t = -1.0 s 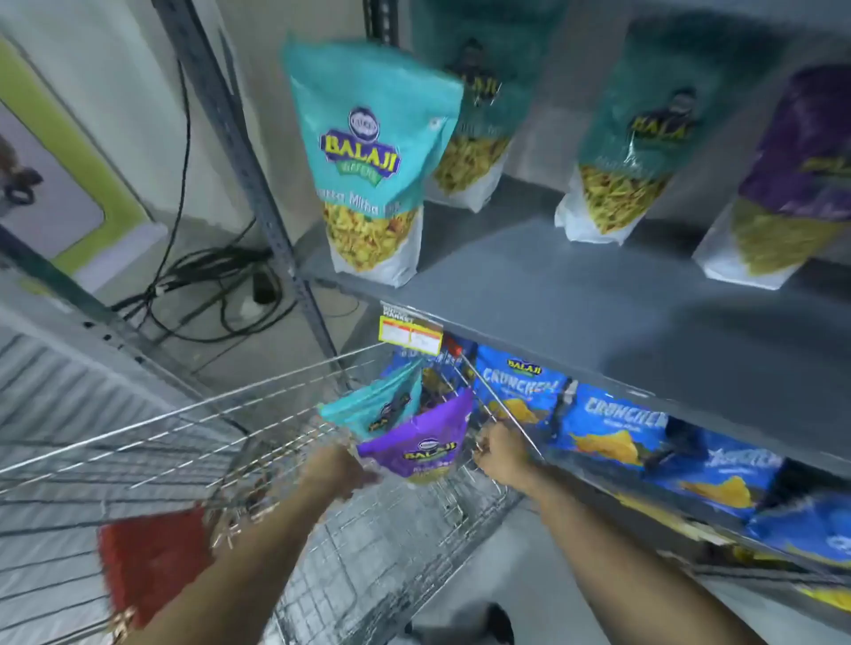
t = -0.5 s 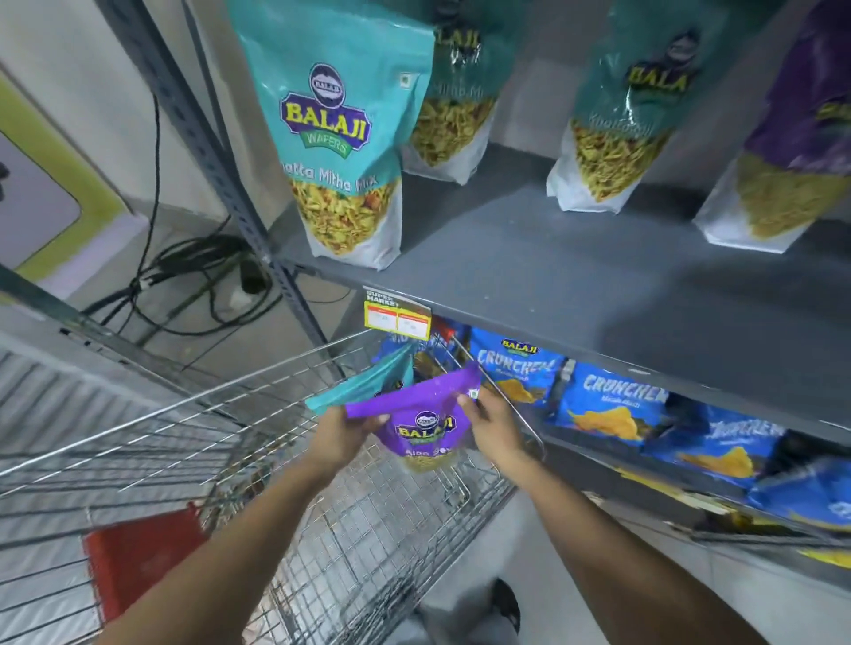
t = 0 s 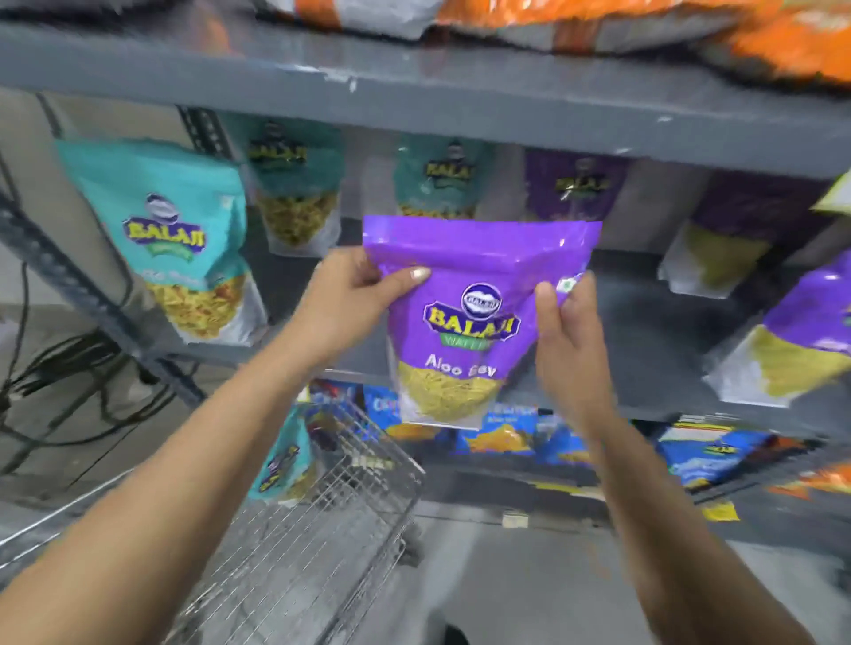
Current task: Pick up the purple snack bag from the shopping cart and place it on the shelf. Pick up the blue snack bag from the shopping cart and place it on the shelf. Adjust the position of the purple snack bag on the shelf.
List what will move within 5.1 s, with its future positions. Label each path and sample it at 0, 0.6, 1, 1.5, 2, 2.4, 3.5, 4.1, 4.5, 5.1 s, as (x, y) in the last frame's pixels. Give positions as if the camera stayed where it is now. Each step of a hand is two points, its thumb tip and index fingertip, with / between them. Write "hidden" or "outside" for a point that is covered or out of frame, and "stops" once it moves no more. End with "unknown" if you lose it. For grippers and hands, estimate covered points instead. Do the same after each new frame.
purple Balaji Aloo Sev snack bag: (468, 319) (618, 270) (625, 279) stops
teal-blue Balaji Khatta Mitha snack bag: (283, 460) (283, 460) (283, 460) (283, 460) (264, 466) (255, 456) (428, 239) (423, 257) (414, 260) (409, 260)
left hand: (421, 280)/(428, 267) (616, 209)/(587, 220) (506, 303)/(503, 297) (255, 504)/(243, 522) (231, 481)/(231, 483) (201, 436)/(218, 429) (386, 184)/(385, 176) (392, 318)/(391, 301) (386, 326)/(385, 306) (410, 323)/(406, 316)
right hand: (543, 285)/(540, 282) (710, 222)/(709, 225) (662, 281)/(706, 262) (316, 450)/(317, 436) (296, 434)/(297, 432) (306, 419)/(303, 421) (505, 197)/(508, 192) (424, 330)/(440, 300) (418, 338)/(435, 302) (506, 359)/(518, 334)

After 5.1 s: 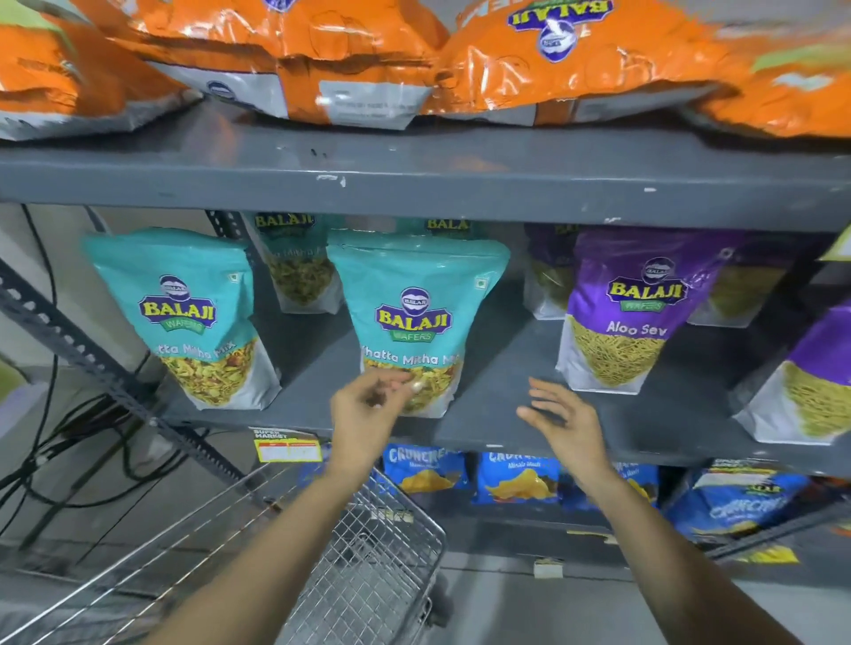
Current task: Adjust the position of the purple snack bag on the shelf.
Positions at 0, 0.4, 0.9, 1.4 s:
purple Balaji Aloo Sev snack bag: (636, 309) (636, 309) (614, 331) (617, 334)
left hand: (416, 387)/(412, 381) (573, 381)/(548, 356) (615, 400)/(583, 392) (616, 416)/(592, 397)
right hand: (518, 414)/(528, 387) (635, 402)/(661, 373) (634, 409)/(644, 374) (638, 424)/(647, 387)

